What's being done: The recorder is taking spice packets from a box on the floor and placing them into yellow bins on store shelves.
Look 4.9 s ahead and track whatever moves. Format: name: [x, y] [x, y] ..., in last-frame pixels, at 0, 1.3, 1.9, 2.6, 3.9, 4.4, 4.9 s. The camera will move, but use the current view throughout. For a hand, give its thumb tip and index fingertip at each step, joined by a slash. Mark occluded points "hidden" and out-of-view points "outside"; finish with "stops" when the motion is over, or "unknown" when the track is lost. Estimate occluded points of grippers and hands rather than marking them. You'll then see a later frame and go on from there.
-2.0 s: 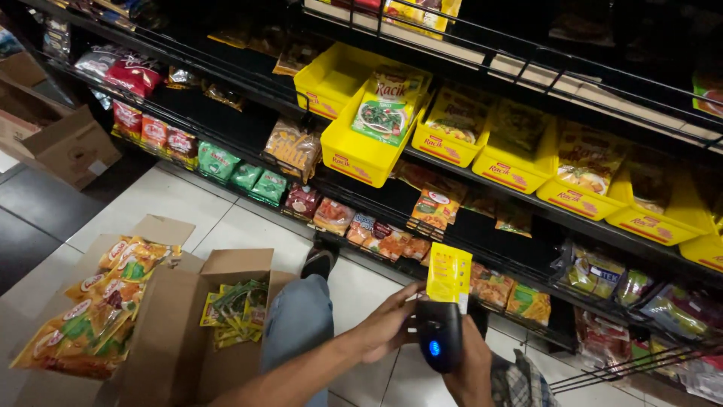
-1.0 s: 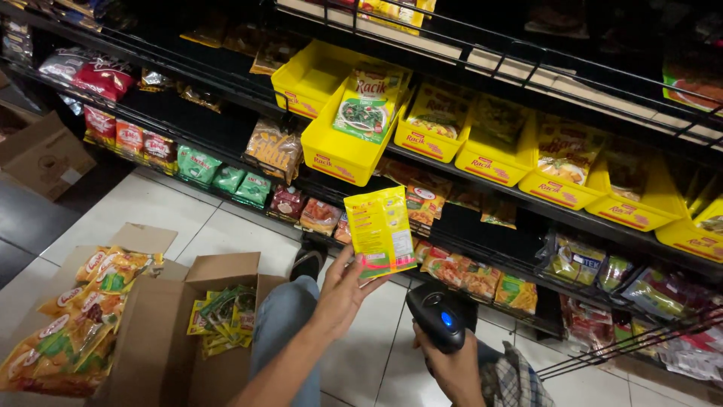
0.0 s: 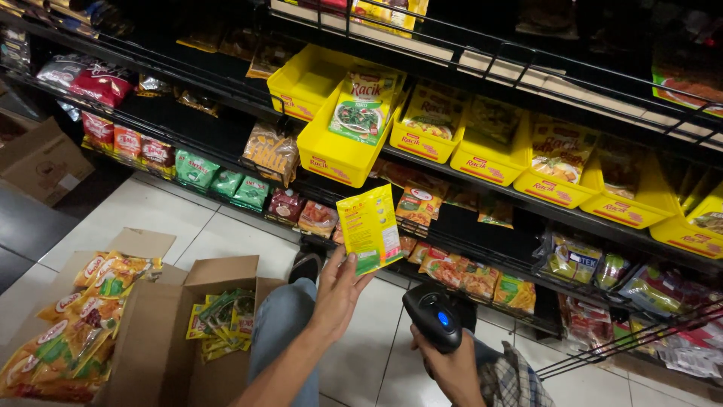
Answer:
black handheld barcode scanner: [434, 317] [446, 319] [458, 314] [450, 330] [455, 297] [430, 312] [462, 304]
yellow-green Racik spice packet: [369, 231] [408, 270] [404, 282] [395, 270] [414, 269] [377, 241] [398, 255]
left hand: [354, 256]/[363, 240] [409, 299]/[391, 255] [406, 311]/[388, 259] [409, 304]/[390, 283] [400, 296]/[398, 303] [382, 277]/[377, 277] [384, 283]/[385, 285]
right hand: [413, 330]/[416, 344] [418, 326]/[429, 317] [427, 319]/[431, 313] [428, 329]/[443, 322] [424, 312]/[432, 296] [414, 325]/[411, 319] [431, 314]/[434, 301]

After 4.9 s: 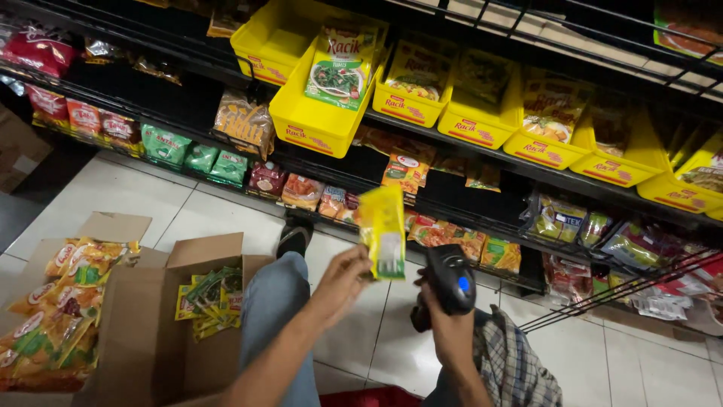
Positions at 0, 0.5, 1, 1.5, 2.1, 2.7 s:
black handheld barcode scanner: [451, 278] [486, 274] [458, 285] [461, 269] [464, 253] [462, 255]
yellow-green Racik spice packet: [383, 232] [428, 273] [411, 275] [336, 73] [333, 59] [339, 62]
left hand: [370, 261]/[371, 264] [399, 284]/[420, 282] [397, 288]/[393, 272] [313, 85]/[312, 69] [310, 53]/[299, 37] [334, 114]/[348, 103]
right hand: [419, 291]/[423, 277] [445, 281]/[459, 269] [442, 308]/[456, 302] unknown

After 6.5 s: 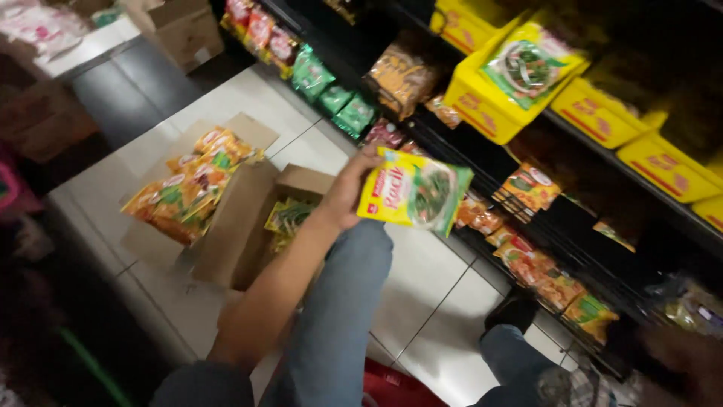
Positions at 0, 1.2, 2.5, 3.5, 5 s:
black handheld barcode scanner: hidden [508, 297] [541, 291] [580, 282] [548, 284]
yellow-green Racik spice packet: [415, 191] [497, 217] [500, 242] [511, 240] [481, 194]
left hand: [379, 158]/[393, 144] [480, 228]/[491, 221] [491, 267]/[488, 218] [495, 277]/[500, 244] [479, 239]/[484, 234]
right hand: [606, 358]/[610, 337] [506, 299]/[519, 284] [502, 282]/[512, 277] [531, 275]/[545, 275] [510, 283]/[511, 280]

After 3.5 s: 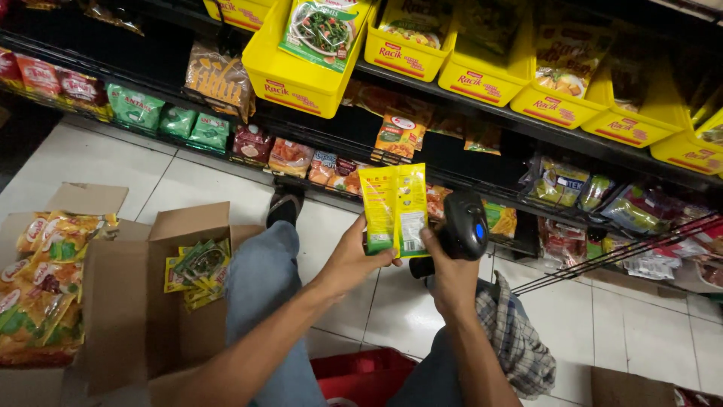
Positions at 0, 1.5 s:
black handheld barcode scanner: [464, 224] [440, 237]
yellow-green Racik spice packet: [395, 210] [349, 178]
left hand: [395, 253]/[389, 217] [366, 224]/[370, 215]
right hand: [424, 236]/[436, 229] [409, 252]/[410, 247]

